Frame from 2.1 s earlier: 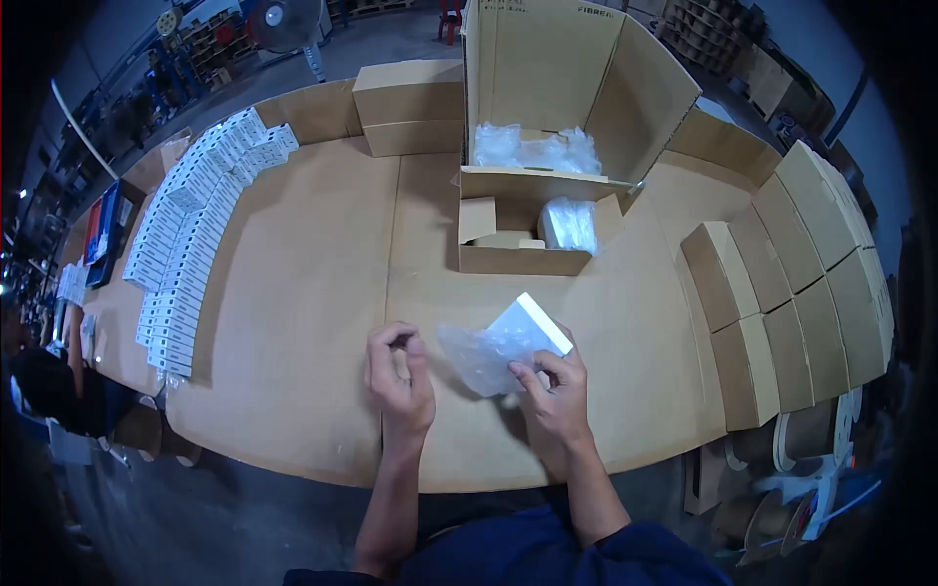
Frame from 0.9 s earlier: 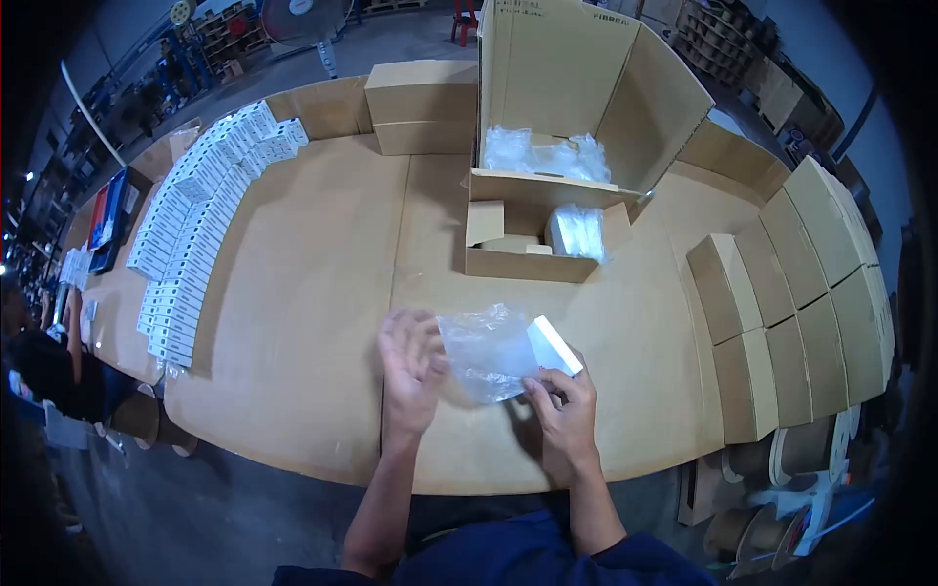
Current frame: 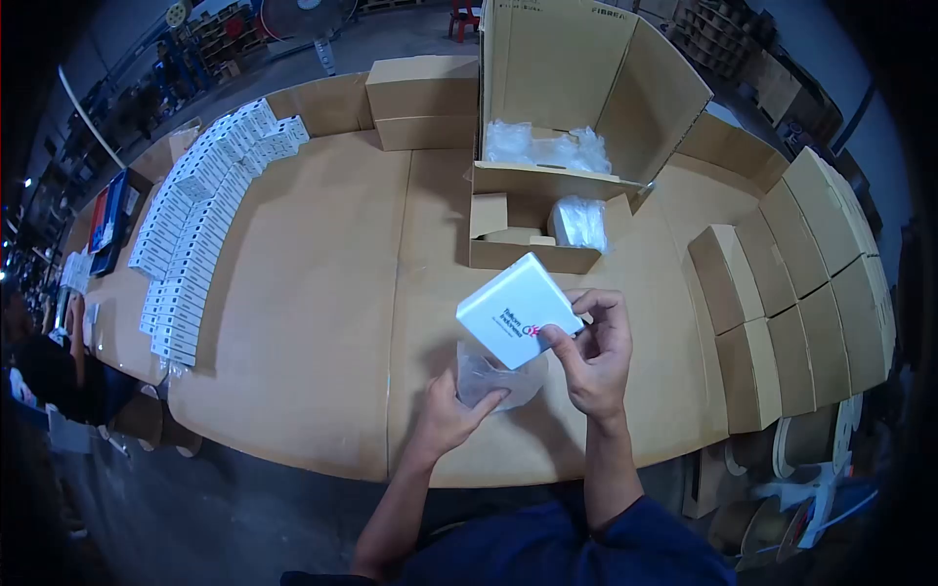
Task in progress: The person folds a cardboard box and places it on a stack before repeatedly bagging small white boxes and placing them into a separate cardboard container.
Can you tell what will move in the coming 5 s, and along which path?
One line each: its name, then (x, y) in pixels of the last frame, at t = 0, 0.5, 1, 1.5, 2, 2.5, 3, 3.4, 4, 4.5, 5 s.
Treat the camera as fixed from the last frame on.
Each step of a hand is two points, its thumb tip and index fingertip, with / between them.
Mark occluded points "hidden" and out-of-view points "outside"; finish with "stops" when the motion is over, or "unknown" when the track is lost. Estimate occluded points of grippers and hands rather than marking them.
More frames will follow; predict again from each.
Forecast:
small white box with logo: (517, 311) (514, 337) (484, 348) (484, 360) (490, 361) (493, 367) (481, 360) (477, 371) (489, 365) (595, 264) (579, 210)
clear plastic bag: (497, 378) (500, 378) (483, 375) (484, 369) (490, 361) (491, 365) (479, 358) (474, 368) (489, 366) (595, 267) (577, 212)
left hand: (503, 392)/(487, 362) (499, 394)/(482, 356) (447, 359)/(466, 348) (436, 357)/(460, 356) (437, 357)/(463, 340) (471, 365)/(480, 346) (451, 352)/(468, 346) (435, 352)/(447, 341) (476, 375)/(477, 353) (530, 289)/(524, 249) (531, 280)/(541, 248)
right hand: (547, 330)/(573, 309) (540, 325)/(549, 311) (535, 329)/(534, 312) (526, 349)/(522, 347) (534, 348)/(522, 339) (504, 376)/(502, 357) (518, 372)/(514, 354) (495, 384)/(489, 356) (514, 376)/(508, 348) (615, 284)/(623, 274) (592, 225)/(603, 214)

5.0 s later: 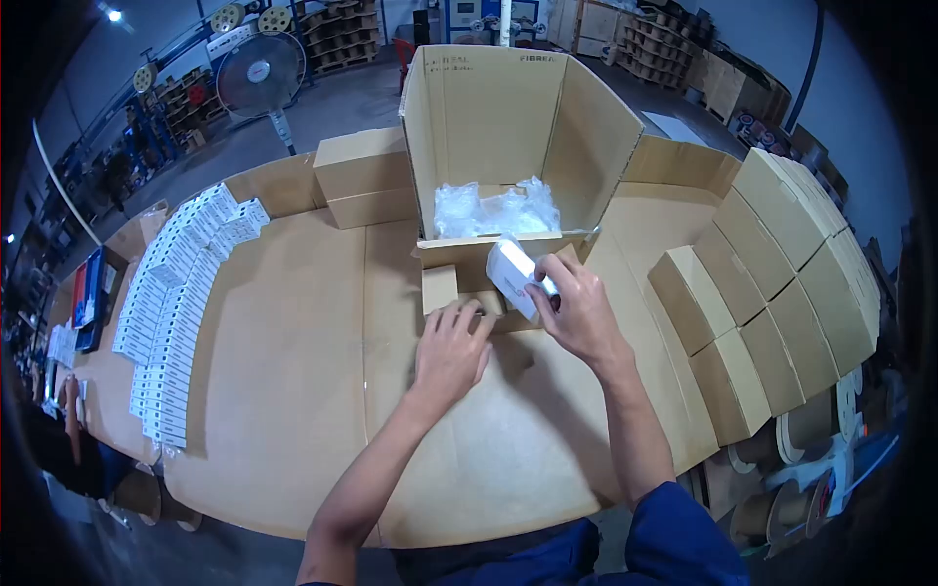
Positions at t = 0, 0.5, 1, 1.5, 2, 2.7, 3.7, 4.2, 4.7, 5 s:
small white box with logo: hidden hidden hidden hidden hidden (164, 269) (191, 293) (483, 212) (580, 181) (576, 179)
clear plastic bag: hidden hidden hidden hidden hidden hidden hidden hidden (464, 216) (483, 201)
left hand: (487, 347)/(491, 315) (480, 359)/(495, 323) (471, 361)/(491, 323) (376, 380)/(368, 339) (193, 373)/(178, 348) (162, 288)/(153, 264) (192, 323)/(181, 306) (415, 275)/(426, 256) (453, 239)/(461, 235) (484, 197)/(476, 188)
right hand: (533, 289)/(542, 277) (511, 293)/(520, 285) (509, 297)/(516, 298) (512, 299)/(519, 280) (250, 310)/(238, 288) (184, 257)/(166, 246) (208, 309)/(204, 281) (497, 239)/(477, 230) (582, 201)/(569, 191) (574, 202)/(564, 185)

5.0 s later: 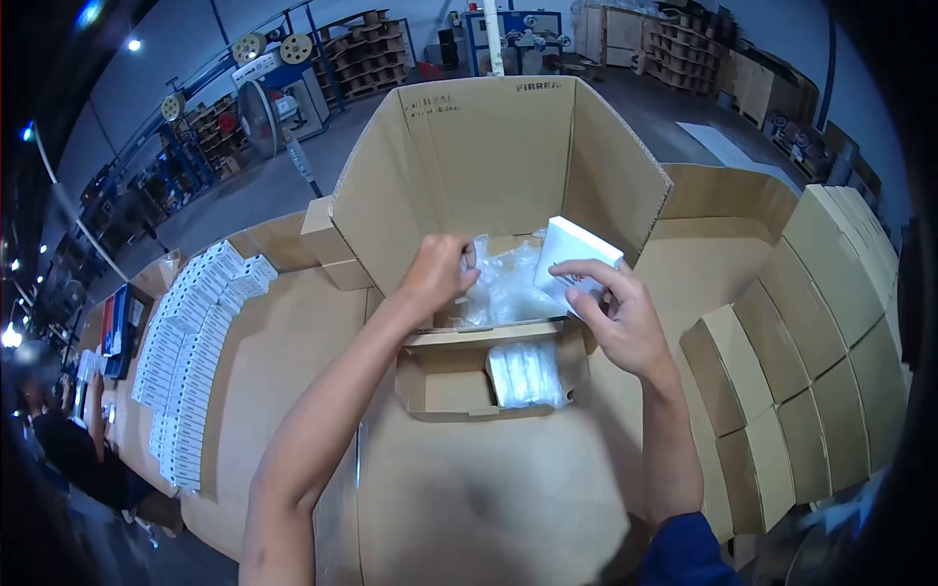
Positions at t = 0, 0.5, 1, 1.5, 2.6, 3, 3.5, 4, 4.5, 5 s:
small white box with logo: (577, 264) (456, 421) (426, 510) (399, 499) (439, 498) (439, 507) (445, 512) (450, 512) (457, 518) (467, 509)
clear plastic bag: (475, 278) (423, 470) (408, 560) (384, 537) (387, 525) (401, 528) (413, 537) (417, 531) (414, 535) (414, 512)
left hand: (475, 273)/(466, 263) (413, 467)/(395, 415) (394, 546)/(391, 536) (354, 510)/(341, 513) (381, 527)/(375, 520) (359, 518)/(349, 495) (403, 533)/(390, 522) (400, 525)/(395, 520) (395, 516)/(397, 498) (325, 511)/(308, 469)
right hand: (573, 297)/(561, 273) (440, 463)/(449, 444) (420, 531)/(438, 530) (401, 510)/(402, 517) (431, 518)/(431, 486) (428, 531)/(434, 523) (432, 534)/(440, 527) (438, 535)/(444, 525) (452, 544)/(457, 541) (459, 539)/(463, 536)

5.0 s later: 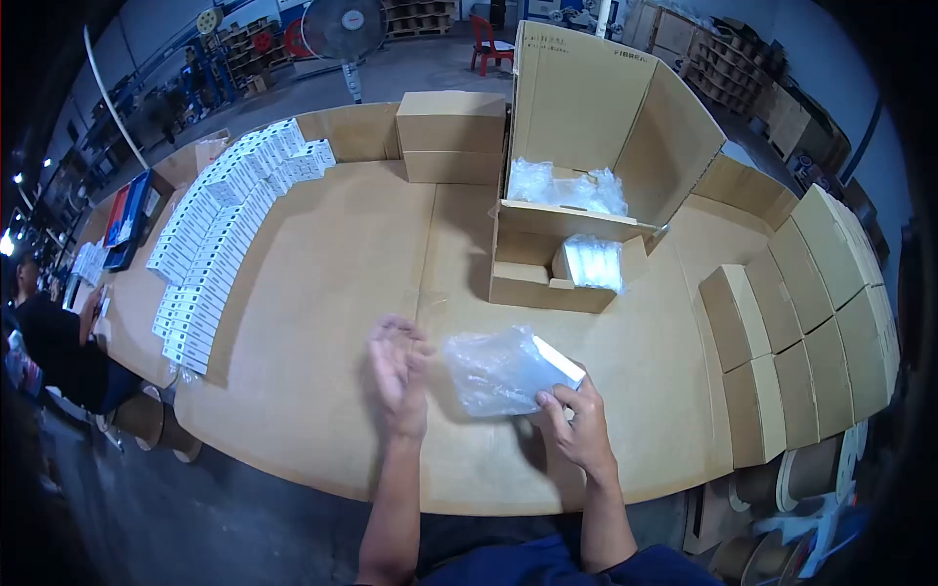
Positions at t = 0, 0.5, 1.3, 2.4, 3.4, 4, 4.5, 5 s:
small white box with logo: (551, 368) (577, 364) (546, 355) (517, 375) (508, 386) (498, 389) (499, 396) (508, 397)
clear plastic bag: (495, 372) (501, 386) (508, 402) (512, 404) (506, 383) (496, 387) (497, 396) (505, 398)
left hand: (421, 352)/(394, 315) (510, 411)/(492, 375) (506, 421)/(492, 386) (484, 399)/(491, 378) (459, 379)/(475, 357) (470, 377)/(488, 380) (452, 373)/(468, 363) (491, 404)/(496, 385)
right hand: (539, 400)/(540, 400) (568, 391)/(562, 370) (565, 366)/(599, 345) (540, 346)/(546, 346) (518, 400)/(525, 360) (551, 370)/(547, 363) (520, 408)/(512, 382) (536, 410)/(531, 381)

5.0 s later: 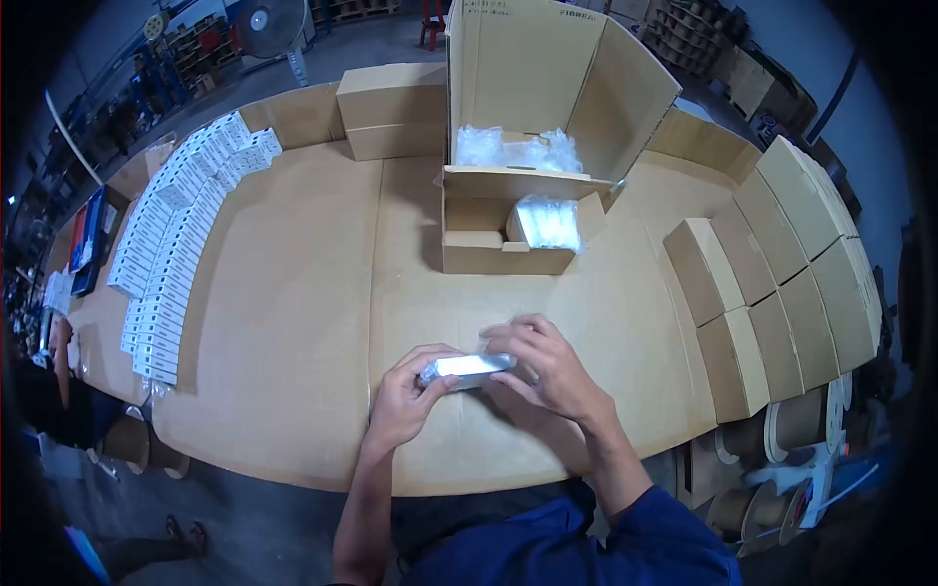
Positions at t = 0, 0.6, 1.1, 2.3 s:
small white box with logo: (469, 369) (495, 201) (509, 217) hidden
clear plastic bag: (466, 371) (495, 203) (507, 219) hidden
left hand: (453, 379)/(456, 358) (444, 291)/(444, 235) (443, 297)/(435, 238) (173, 237)/(158, 212)
right hand: (500, 380)/(491, 351) (520, 232)/(526, 231) (517, 242)/(522, 230) (213, 200)/(200, 190)

